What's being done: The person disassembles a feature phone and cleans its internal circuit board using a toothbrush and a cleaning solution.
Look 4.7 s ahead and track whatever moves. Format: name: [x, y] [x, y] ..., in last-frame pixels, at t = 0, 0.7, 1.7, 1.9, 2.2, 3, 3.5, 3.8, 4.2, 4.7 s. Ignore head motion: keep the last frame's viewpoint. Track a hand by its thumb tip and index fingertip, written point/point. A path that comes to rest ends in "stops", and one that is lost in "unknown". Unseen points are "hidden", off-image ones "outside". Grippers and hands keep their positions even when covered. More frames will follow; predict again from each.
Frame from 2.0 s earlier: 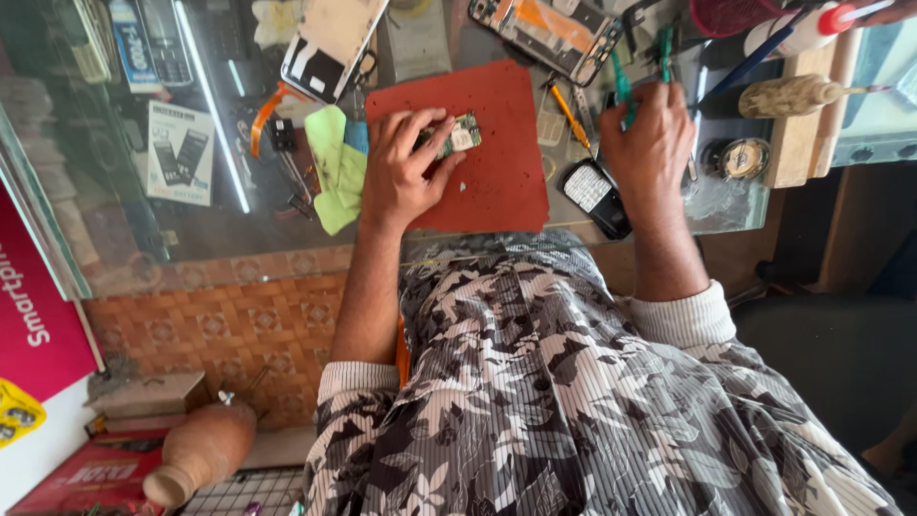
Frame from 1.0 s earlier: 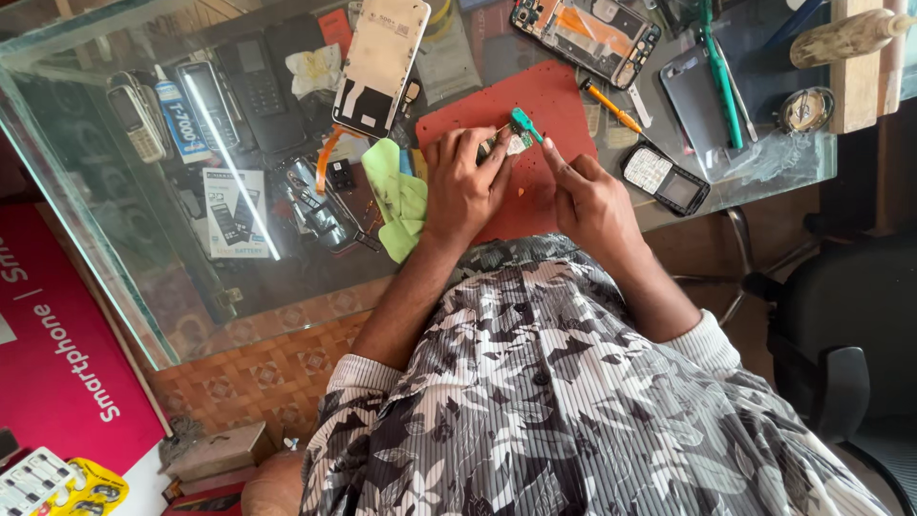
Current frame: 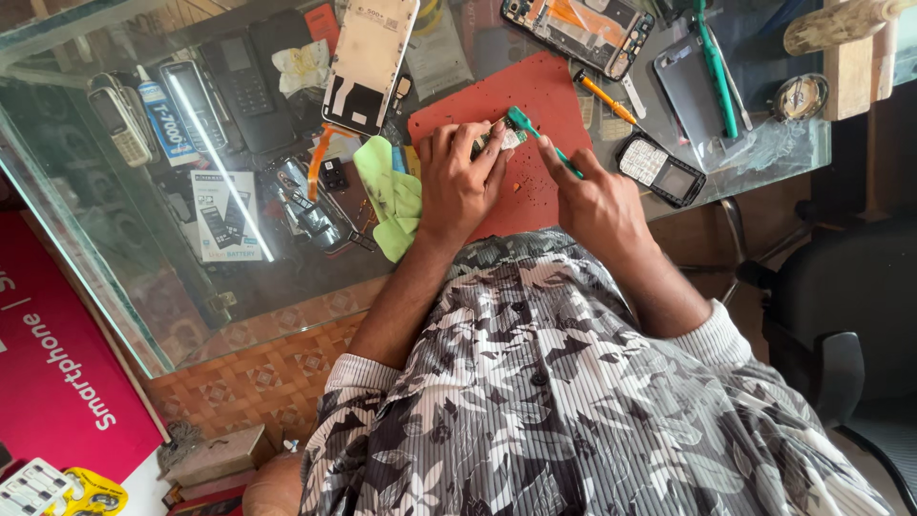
green toothbrush: [545, 143] [538, 140] [546, 169] [542, 168] [538, 148] [564, 135] [681, 60] [663, 76] stops
feature phone circuit board: [494, 139] [504, 143] [500, 143] [500, 144] [502, 145] [503, 147] [504, 141] [504, 137] [499, 150] [443, 193]
left hand: [510, 155]/[501, 126] [520, 158]/[505, 131] [518, 155]/[504, 132] [519, 157]/[504, 132] [521, 158]/[505, 134] [519, 160]/[505, 136] [519, 161]/[496, 120] [515, 158]/[503, 114] [523, 164]/[502, 125] outside
right hand: [568, 185]/[545, 144] [543, 201]/[540, 146] [548, 221]/[546, 166] [551, 218]/[545, 163] [541, 202]/[538, 146] [579, 195]/[572, 141] [676, 95]/[698, 49] [624, 110]/[630, 78] [625, 113]/[630, 95] [620, 110]/[619, 105]

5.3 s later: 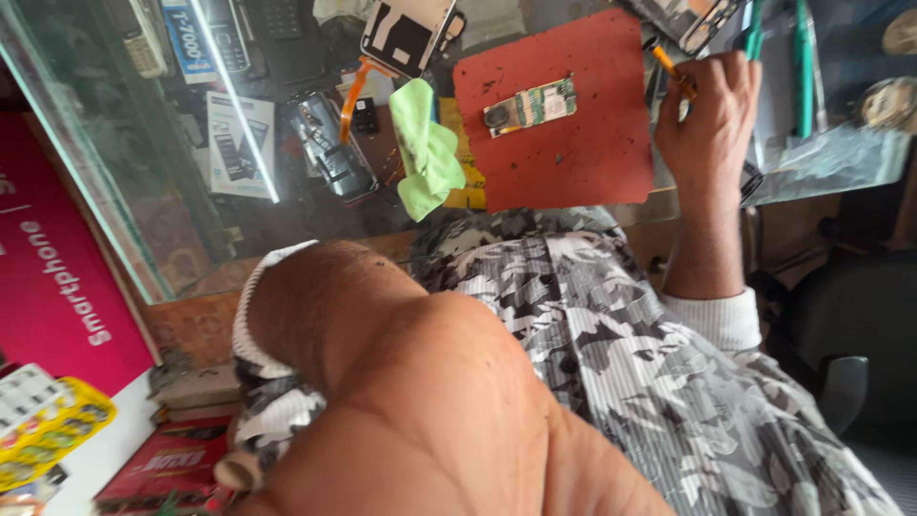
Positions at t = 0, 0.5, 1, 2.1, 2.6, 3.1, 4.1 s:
feature phone circuit board: [530, 107] [530, 107] [530, 107] [515, 82] stops
light green cloth: [426, 149] [426, 149] [426, 149] [438, 128] [275, 80] [299, 91] [299, 91]
left hand: [574, 420]/[593, 425] [516, 290]/[534, 289] [447, 149]/[455, 134] [448, 171]/[438, 139] [280, 97]/[268, 74] [437, 180]/[429, 151] [433, 176]/[392, 117]
right hand: [689, 88]/[687, 78] [692, 101]/[691, 90] [720, 71]/[729, 54] [586, 89]/[587, 77] [583, 90]/[585, 83] stops

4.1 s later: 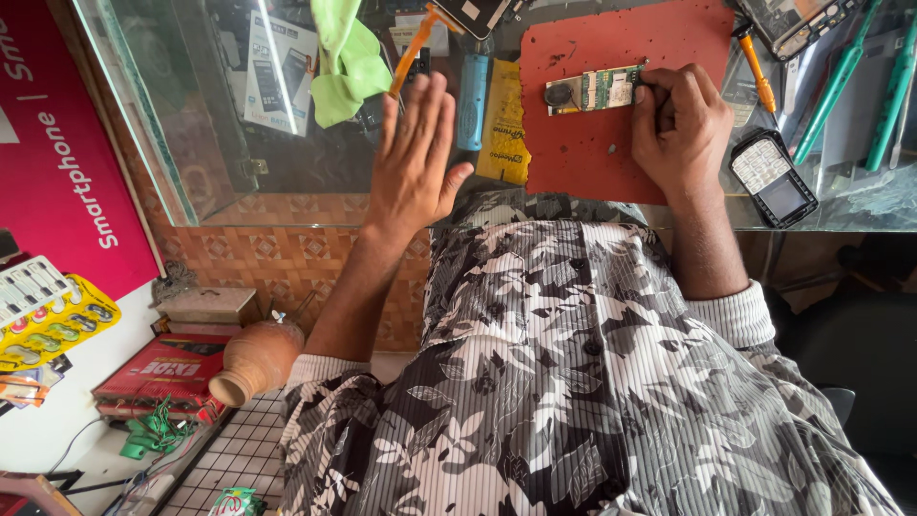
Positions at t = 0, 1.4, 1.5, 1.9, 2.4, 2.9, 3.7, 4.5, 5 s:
green toothbrush: [835, 86] [835, 86] [848, 74] [733, 70] [674, 105] [688, 130] [786, 65] [754, 79] [642, 135]
feature phone circuit board: [593, 90] [661, 67] [664, 66] [660, 61] [660, 63] [654, 63] [720, 126] [663, 87] [653, 82]
left hand: [472, 159]/[439, 92] [627, 102]/[635, 74] [628, 102]/[635, 73] [630, 96]/[630, 77] [630, 93]/[632, 72] [626, 95]/[624, 77] [632, 121]/[650, 107] [619, 119]/[638, 69] [608, 111]/[604, 90]
right hand: [648, 87]/[650, 87] [818, 93]/[840, 70] [840, 84]/[867, 57] [759, 113]/[782, 56] [682, 142]/[676, 88] [705, 155]/[699, 105] [699, 147]/[718, 106] [742, 115]/[762, 104] [652, 188]/[645, 130]

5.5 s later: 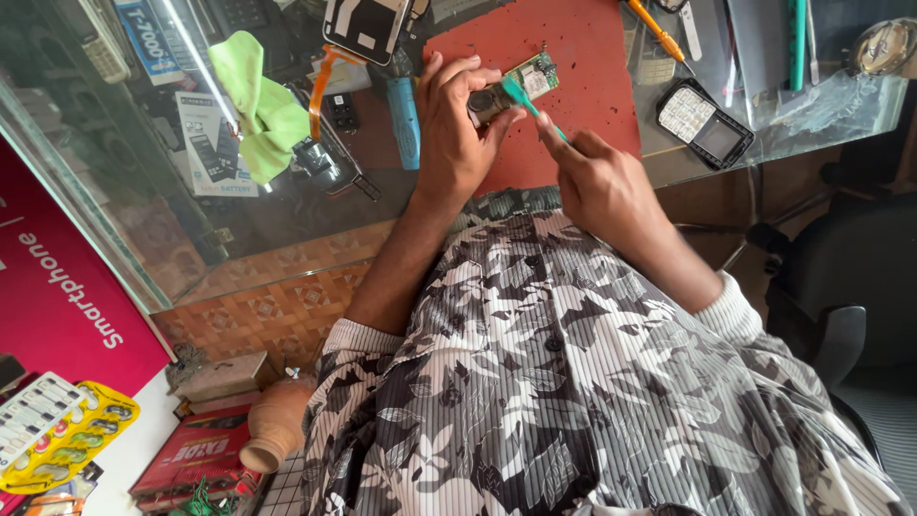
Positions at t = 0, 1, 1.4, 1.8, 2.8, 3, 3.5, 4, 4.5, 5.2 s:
green toothbrush: [542, 120] [555, 100] [576, 102] [578, 103] [564, 87] [561, 90] [569, 90] [551, 100] [556, 100] [581, 94]
left hand: [523, 109]/[484, 77] [516, 101]/[514, 83] [514, 102]/[508, 90] [512, 105]/[508, 86] [510, 106]/[505, 86] [510, 106]/[505, 88] [509, 106]/[506, 93] stops
right hand: [566, 161]/[542, 110] [571, 149]/[555, 96] [596, 148]/[580, 94] [591, 158]/[578, 103] [579, 141]/[565, 87] [579, 143]/[564, 89] [587, 147]/[570, 94] [569, 153]/[549, 104] [573, 152]/[558, 97] [593, 148]/[590, 90]

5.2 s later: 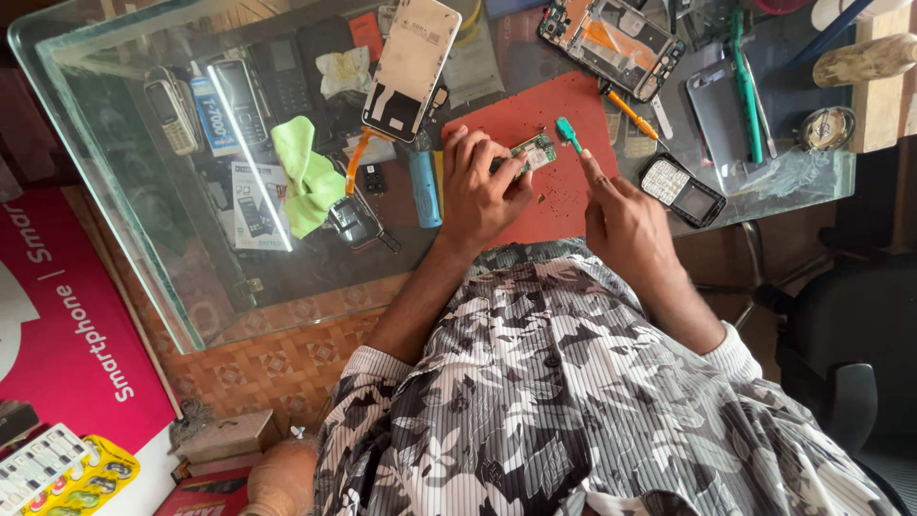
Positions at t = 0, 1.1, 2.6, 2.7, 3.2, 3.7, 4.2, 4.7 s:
green toothbrush: [583, 155] [555, 156] [553, 164] [554, 164] [555, 156] [549, 185] [549, 160] [552, 157]
feature phone circuit board: [524, 156] [519, 152] [478, 204] [478, 204] [478, 204] [478, 204] [498, 174] [511, 154]
left hand: [527, 169]/[523, 155] [532, 164]/[523, 147] [743, 437]/[841, 290] [748, 422]/[838, 287] [766, 377]/[833, 289] [753, 337]/[801, 293] [511, 113]/[512, 101] [519, 166]/[513, 160]
right hand: [594, 199]/[591, 152] [551, 217]/[567, 157] [539, 210]/[551, 150] [540, 210]/[552, 151] [542, 209]/[554, 152] [547, 204]/[557, 147] [549, 210]/[560, 154] [545, 215]/[561, 158]

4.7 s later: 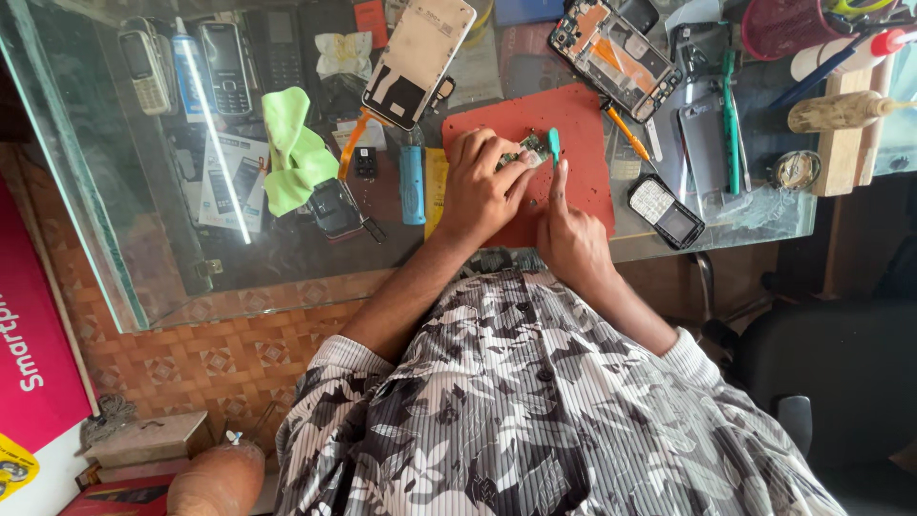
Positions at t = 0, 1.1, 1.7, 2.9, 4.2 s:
right hand: [545, 220]/[568, 165] [548, 207]/[560, 152] [552, 210]/[560, 154] [556, 213]/[559, 160] [567, 212]/[575, 160]

